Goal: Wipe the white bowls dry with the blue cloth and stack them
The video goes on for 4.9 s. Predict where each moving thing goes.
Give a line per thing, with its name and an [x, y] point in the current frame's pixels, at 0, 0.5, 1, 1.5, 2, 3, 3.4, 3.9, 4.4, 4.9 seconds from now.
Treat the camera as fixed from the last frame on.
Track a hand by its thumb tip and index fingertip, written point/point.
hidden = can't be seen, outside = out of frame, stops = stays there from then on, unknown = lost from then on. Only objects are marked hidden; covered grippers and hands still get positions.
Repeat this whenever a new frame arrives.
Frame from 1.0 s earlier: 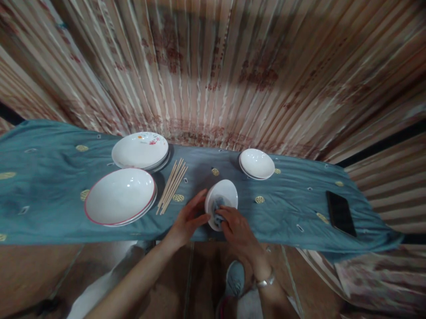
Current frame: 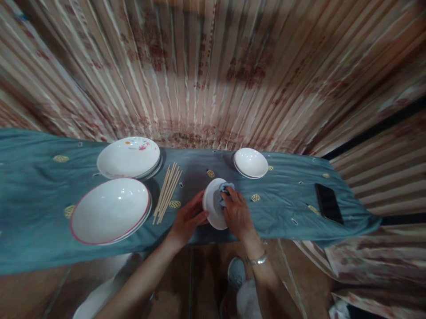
blue cloth: [225, 194] [222, 213] [215, 219] [215, 203] [221, 188] [231, 202] [234, 219] [225, 236] [218, 229] [218, 214]
right hand: [228, 206]/[219, 194] [227, 218]/[217, 216] [220, 218]/[207, 211] [218, 209]/[210, 189] [222, 201]/[220, 182] [235, 207]/[229, 199] [237, 220]/[227, 210] [226, 231]/[215, 221] [211, 222]/[209, 213] [213, 206]/[211, 207]

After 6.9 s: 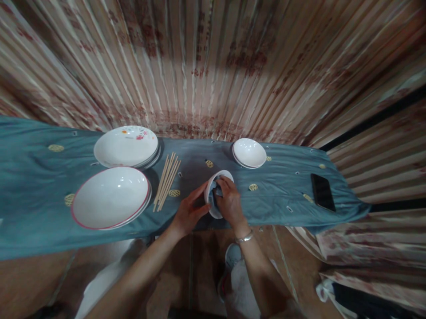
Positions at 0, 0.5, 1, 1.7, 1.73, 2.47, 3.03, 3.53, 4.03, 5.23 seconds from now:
white bowl with red flowers: [218, 193] [219, 192] [219, 193] [218, 192] [219, 192] [218, 185] [219, 186] [210, 188] [204, 185] [205, 188]
blue cloth: [216, 192] [214, 201] [215, 194] [216, 205] [216, 205] [218, 201] [244, 197] [235, 196] [208, 182] [205, 177]
left hand: [212, 205]/[209, 183] [212, 204]/[208, 183] [212, 204]/[209, 183] [212, 202]/[209, 182] [212, 202]/[209, 182] [206, 193]/[201, 178] [188, 182]/[195, 181] [186, 186]/[194, 182] [188, 186]/[191, 191] [193, 198]/[192, 194]
right hand: [218, 193]/[213, 181] [219, 203]/[211, 196] [215, 200]/[208, 185] [220, 207]/[213, 199] [220, 207]/[212, 201] [219, 207]/[209, 195] [241, 185]/[239, 182] [233, 181]/[231, 181] [207, 198]/[207, 174] [205, 191]/[199, 172]

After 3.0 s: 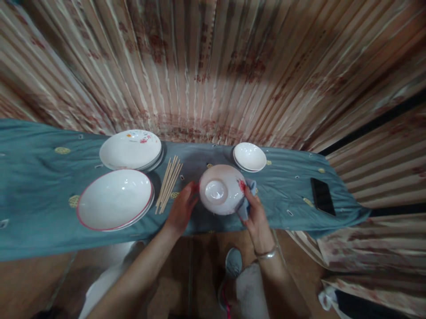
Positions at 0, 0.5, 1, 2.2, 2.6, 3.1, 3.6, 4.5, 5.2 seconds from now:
white bowl with red flowers: [221, 189] [211, 190] [206, 188] [207, 191] [206, 191] [205, 190] [210, 189] [204, 192] [203, 192]
blue cloth: [246, 200] [236, 199] [210, 184] [207, 180] [217, 180] [222, 195] [226, 191] [206, 177] [218, 182]
left hand: [190, 185]/[197, 183] [188, 189]/[196, 185] [191, 189]/[194, 193] [195, 200]/[194, 197] [192, 190]/[197, 198] [190, 190]/[196, 195] unknown
right hand: [243, 188]/[240, 185] [234, 184]/[232, 185] [209, 201]/[210, 177] [207, 193]/[202, 175] [221, 185]/[216, 170] [226, 183]/[220, 173] [229, 181]/[224, 170] [205, 199]/[197, 180] [220, 188]/[217, 171]

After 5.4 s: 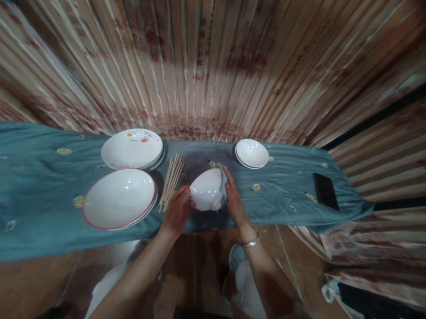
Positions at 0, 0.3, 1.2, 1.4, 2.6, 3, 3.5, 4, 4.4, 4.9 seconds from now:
white bowl with red flowers: [207, 190] [207, 190] [216, 185] [218, 184] [213, 188] [207, 188] [207, 187] [208, 187] [210, 185] [217, 184]
blue cloth: [223, 184] [225, 193] [233, 188] [235, 182] [202, 181] [211, 175] [223, 181] [225, 198] [228, 196] [235, 184]
left hand: [194, 189]/[194, 192] [191, 189]/[192, 190] [200, 191]/[202, 194] [203, 193]/[204, 190] [196, 187]/[197, 186] [196, 186]/[199, 187] [194, 186]/[195, 186] [192, 185]/[194, 187] [193, 187]/[194, 190] [204, 194]/[205, 194]
right hand: [226, 183]/[223, 168] [229, 184]/[224, 172] [238, 178]/[232, 165] [239, 176]/[233, 163] [203, 203]/[188, 186] [212, 194]/[207, 174] [227, 185]/[224, 169] [229, 184]/[224, 173] [232, 182]/[228, 172] [238, 178]/[233, 165]

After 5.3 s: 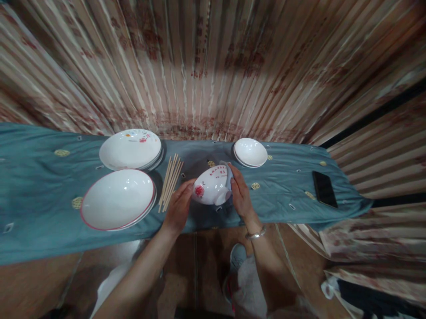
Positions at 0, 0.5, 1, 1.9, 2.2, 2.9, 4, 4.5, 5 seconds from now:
white bowl with red flowers: [212, 185] [210, 188] [210, 189] [209, 188] [209, 187] [209, 185] [198, 184] [205, 183] [212, 184]
blue cloth: [229, 181] [224, 179] [214, 174] [217, 173] [221, 172] [225, 192] [209, 192] [199, 186] [204, 182]
left hand: [195, 185]/[199, 182] [196, 186]/[201, 187] [199, 186]/[201, 188] [198, 186]/[201, 188] [198, 186]/[201, 188] [195, 185]/[197, 187] [184, 179]/[190, 180] [192, 185]/[195, 185] [197, 187]/[199, 189]
right hand: [232, 180]/[228, 164] [229, 184]/[224, 166] [210, 197]/[206, 177] [217, 190]/[215, 170] [221, 187]/[220, 168] [231, 179]/[225, 168] [199, 211]/[212, 189] [196, 210]/[187, 197] [202, 205]/[193, 189]

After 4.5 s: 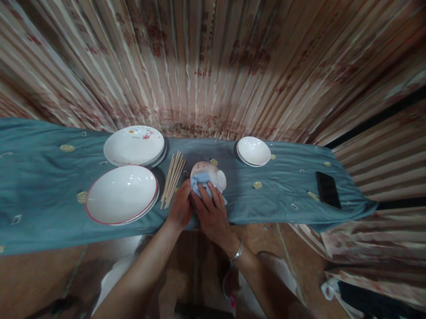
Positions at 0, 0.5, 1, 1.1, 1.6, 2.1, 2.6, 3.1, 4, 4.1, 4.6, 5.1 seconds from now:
white bowl with red flowers: [208, 181] [215, 182] [217, 189] [218, 189] [218, 187] [210, 184] [203, 187] [200, 184] [206, 181] [208, 182] [209, 182] hidden
blue cloth: [201, 183] [207, 180] [220, 175] [224, 176] [234, 188] [226, 195] [220, 193] [212, 192] [212, 185] [214, 183] [221, 183] [222, 192]
left hand: [195, 182]/[198, 182] [199, 185]/[202, 186] [207, 188]/[214, 193] [207, 187]/[214, 195] [203, 187]/[210, 196] [198, 184]/[202, 185] [188, 181]/[195, 174] [184, 177]/[196, 171] [195, 182]/[200, 180] [198, 185]/[201, 184] [201, 186]/[205, 187] unknown
right hand: [198, 207]/[190, 194] [204, 203]/[195, 186] [220, 189]/[217, 170] [226, 185]/[223, 167] [236, 176]/[230, 167] [232, 179]/[224, 171] [226, 187]/[223, 175] [207, 205]/[219, 185] [206, 200]/[208, 180] [209, 198]/[210, 178] [222, 190]/[224, 172] [226, 186]/[226, 175]

